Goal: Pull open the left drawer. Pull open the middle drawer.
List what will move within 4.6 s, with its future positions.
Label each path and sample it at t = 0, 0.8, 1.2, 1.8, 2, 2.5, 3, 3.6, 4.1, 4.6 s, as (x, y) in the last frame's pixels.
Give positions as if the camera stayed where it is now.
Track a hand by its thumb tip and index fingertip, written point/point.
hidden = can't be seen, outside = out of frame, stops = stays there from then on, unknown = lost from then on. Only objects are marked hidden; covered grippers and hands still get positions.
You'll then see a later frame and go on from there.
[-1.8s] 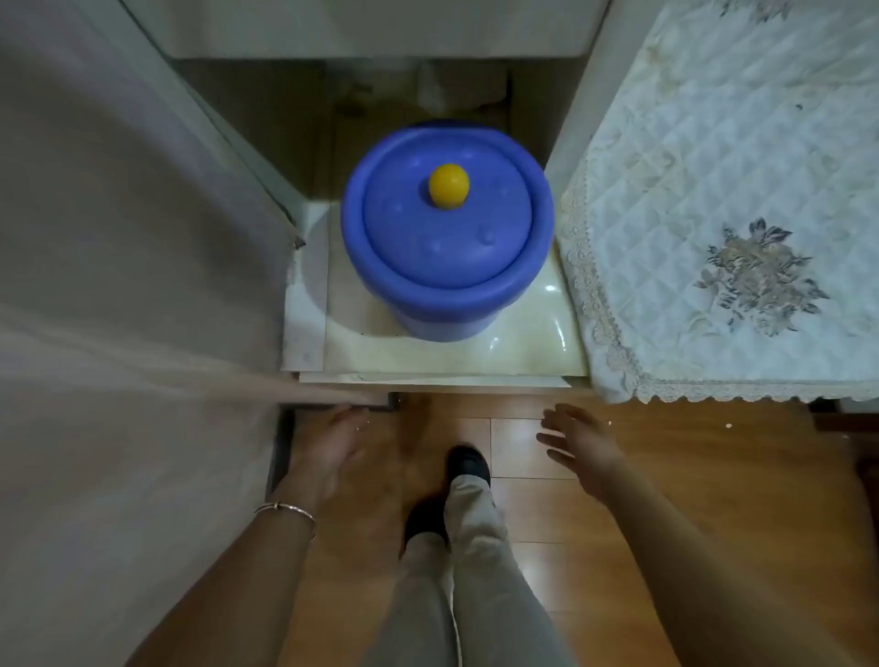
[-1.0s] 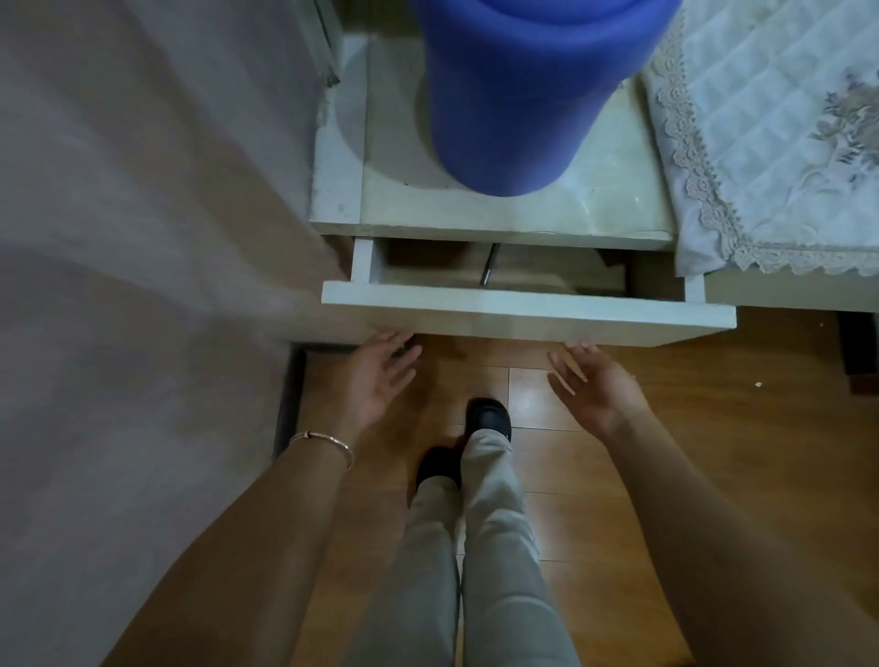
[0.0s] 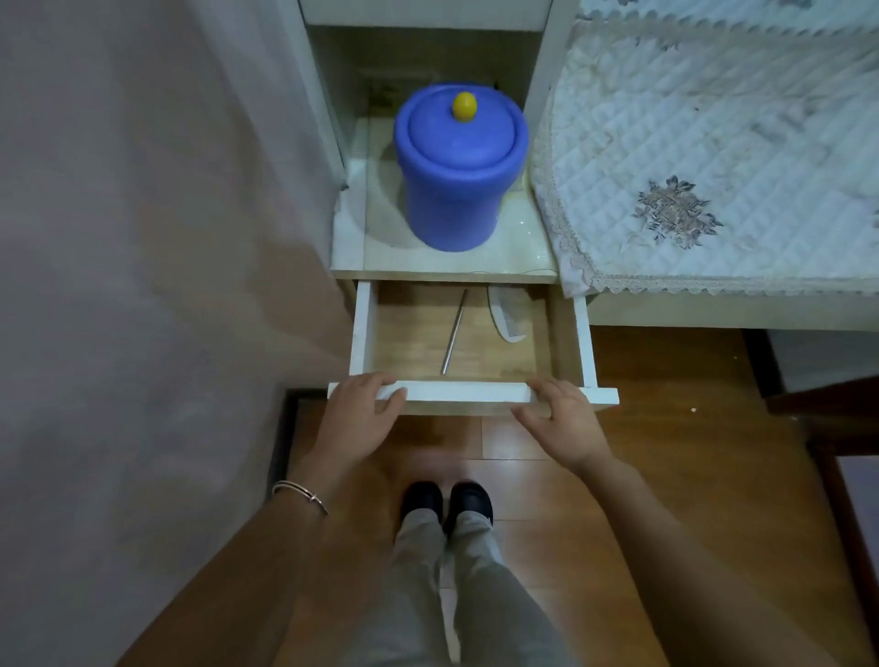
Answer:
small white drawer with wooden bottom: (471, 347) (473, 381) (462, 382) stops
wide white drawer: (735, 311) (735, 311) (735, 311) (735, 311) (735, 311) (735, 311) (726, 328) (714, 350) (760, 342) (761, 365)
left hand: (402, 390)/(394, 380) (391, 492)/(395, 465) (422, 579)/(423, 590) (616, 612)/(624, 623) (629, 567)/(637, 570) (694, 398)/(685, 393) (650, 342)/(652, 341) (648, 354)/(662, 346) (733, 359)/(720, 329) (740, 412)/(714, 395)
right hand: (513, 404)/(527, 379) (531, 490)/(535, 452) (608, 617)/(595, 613) outside outside (808, 476)/(824, 481) (797, 340)/(782, 343) (815, 362)/(817, 351) outside outside

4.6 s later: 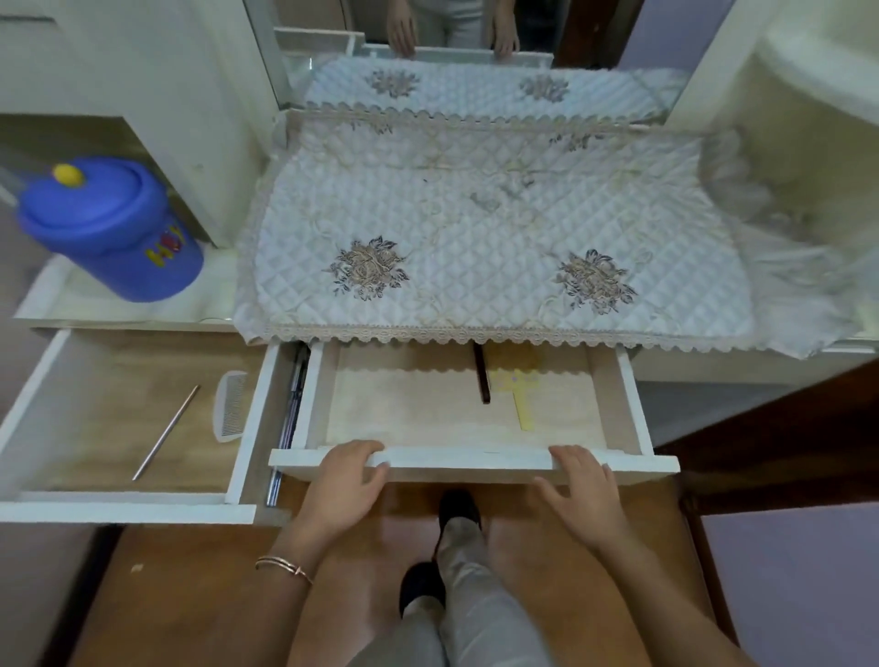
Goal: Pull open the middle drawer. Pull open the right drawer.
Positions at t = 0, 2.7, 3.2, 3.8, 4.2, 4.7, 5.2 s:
wide white drawer: (474, 413) (461, 446) stops
small white drawer with wooden bottom: (742, 367) (742, 367) (736, 373) (792, 404) (816, 404) (848, 443) (838, 437)
left hand: (385, 459)/(382, 442) (745, 499)/(752, 506) (657, 386)/(663, 376) (727, 473)/(709, 458) (756, 440)/(731, 423) (795, 512)/(762, 481) (778, 509)/(761, 481)
right hand: (537, 471)/(548, 439) (853, 498)/(832, 499) (755, 385)/(737, 380) (838, 478)/(814, 471) (852, 440)/(835, 428) outside outside/(870, 488)

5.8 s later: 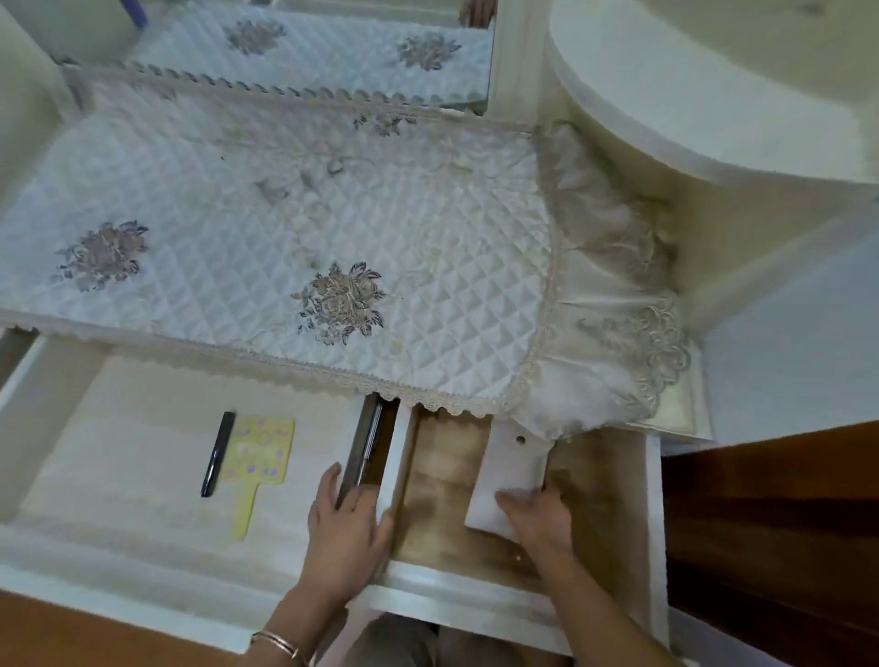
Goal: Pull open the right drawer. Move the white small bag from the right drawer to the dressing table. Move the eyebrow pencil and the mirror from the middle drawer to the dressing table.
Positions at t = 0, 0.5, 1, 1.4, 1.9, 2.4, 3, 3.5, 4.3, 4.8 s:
small white snap pouch: (507, 477) (501, 497) (460, 437) (414, 318) (458, 267) stops
black eyebrow pencil: (217, 454) (217, 454) (217, 454) (217, 454) (217, 454) (217, 454) (217, 454) (217, 454) (191, 458) (130, 429)
yellow hand mirror: (257, 459) (257, 459) (257, 459) (257, 459) (257, 459) (257, 459) (257, 459) (257, 459) (266, 460) (193, 451)
left hand: (392, 507)/(379, 498) (388, 506)/(380, 496) (344, 369)/(339, 358) (343, 392)/(340, 371) (337, 421)/(340, 382) (341, 422)/(338, 370) (199, 549)/(216, 526) (142, 513)/(162, 494) (179, 485)/(169, 485) (113, 466)/(101, 470)
right hand: (505, 491)/(526, 493) (502, 506)/(519, 503) (472, 454)/(484, 439) (424, 319)/(422, 323) (465, 411)/(496, 369) (533, 429)/(517, 395) (427, 528)/(423, 515) (218, 534)/(238, 513) (241, 508)/(274, 495) (181, 514)/(157, 527)

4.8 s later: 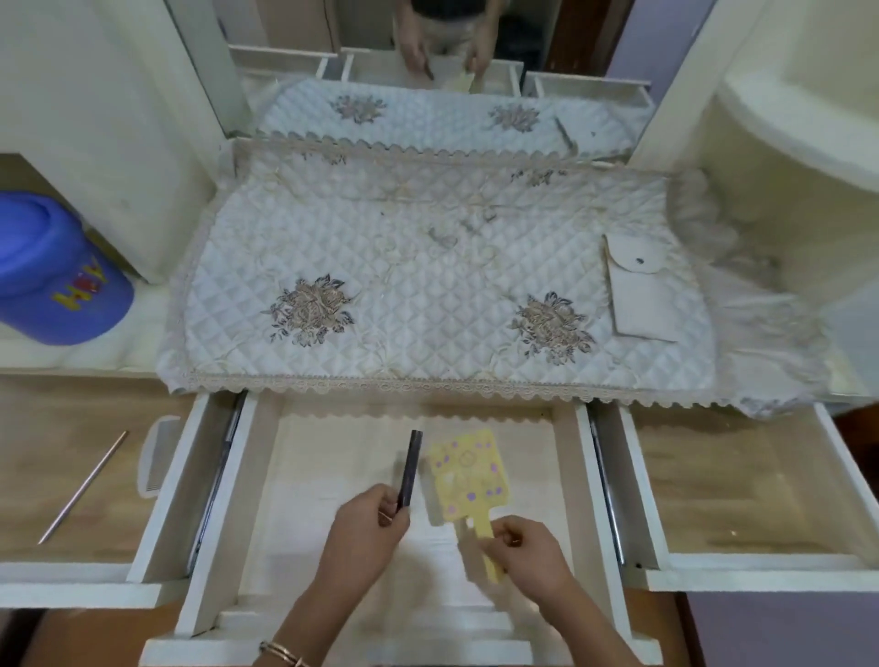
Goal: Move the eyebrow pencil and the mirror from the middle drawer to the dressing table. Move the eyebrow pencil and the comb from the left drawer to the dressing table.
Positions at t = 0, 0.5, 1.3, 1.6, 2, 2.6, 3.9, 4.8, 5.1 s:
black eyebrow pencil: (409, 472) (458, 292) (476, 298) stops
yellow hand mirror: (470, 483) (550, 284) (538, 293) stops
thin silver eyebrow pencil: (82, 487) (82, 487) (82, 487) (82, 487) (82, 487) (82, 487) (123, 373) (343, 295) (335, 293)
small white comb: (158, 455) (158, 455) (158, 455) (158, 455) (158, 455) (158, 455) (154, 407) (402, 299) (395, 294)
left hand: (405, 511)/(403, 516) (460, 305)/(457, 311) (464, 324)/(457, 321) (324, 454)/(329, 449) outside/(39, 655) outside (86, 402)/(84, 404) (346, 284)/(342, 292) (271, 305)/(280, 306)
right hand: (480, 546)/(488, 557) (548, 310)/(547, 314) (539, 341)/(540, 323) (500, 453)/(493, 432) (306, 659)/(311, 623) (87, 511)/(101, 477) (137, 424)/(125, 421) (407, 302)/(414, 294) (383, 323)/(389, 306)

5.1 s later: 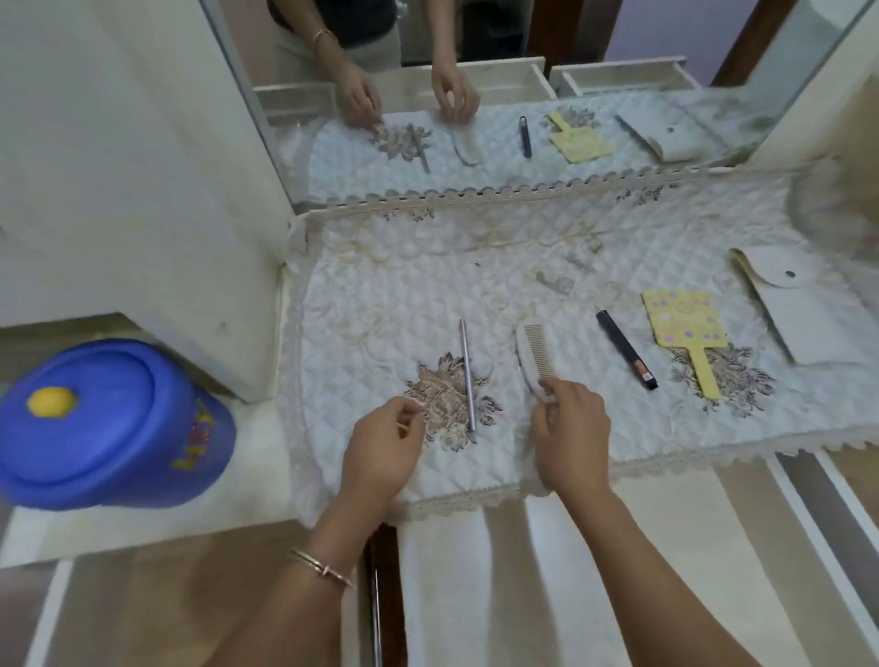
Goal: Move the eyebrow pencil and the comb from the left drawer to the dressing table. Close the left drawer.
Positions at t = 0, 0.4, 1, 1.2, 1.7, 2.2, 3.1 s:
small white drawer with wooden bottom: (179, 605) (179, 605) outside (163, 616) (204, 552) (208, 545) (208, 545)
left hand: (417, 411)/(424, 409) outside outside outside/(104, 608) (150, 558)/(106, 518) outside outside
right hand: (544, 405)/(541, 380) outside outside outside/(274, 561) (280, 544)/(277, 499) outside outside

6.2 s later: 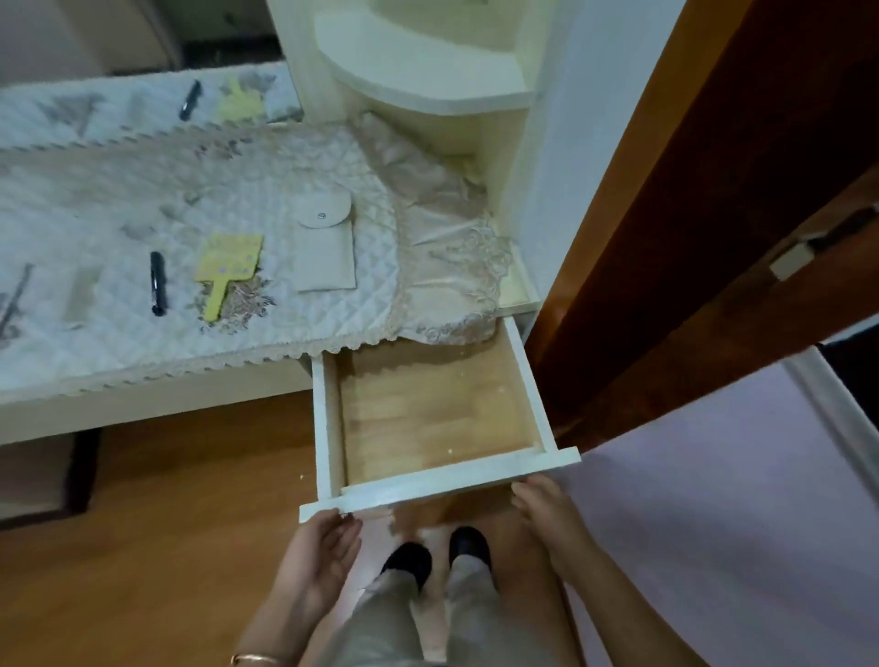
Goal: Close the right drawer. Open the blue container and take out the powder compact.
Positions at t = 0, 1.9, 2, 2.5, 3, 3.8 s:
small white drawer with wooden bottom: (429, 419) (437, 347) (437, 347) (437, 347) (437, 347) hidden

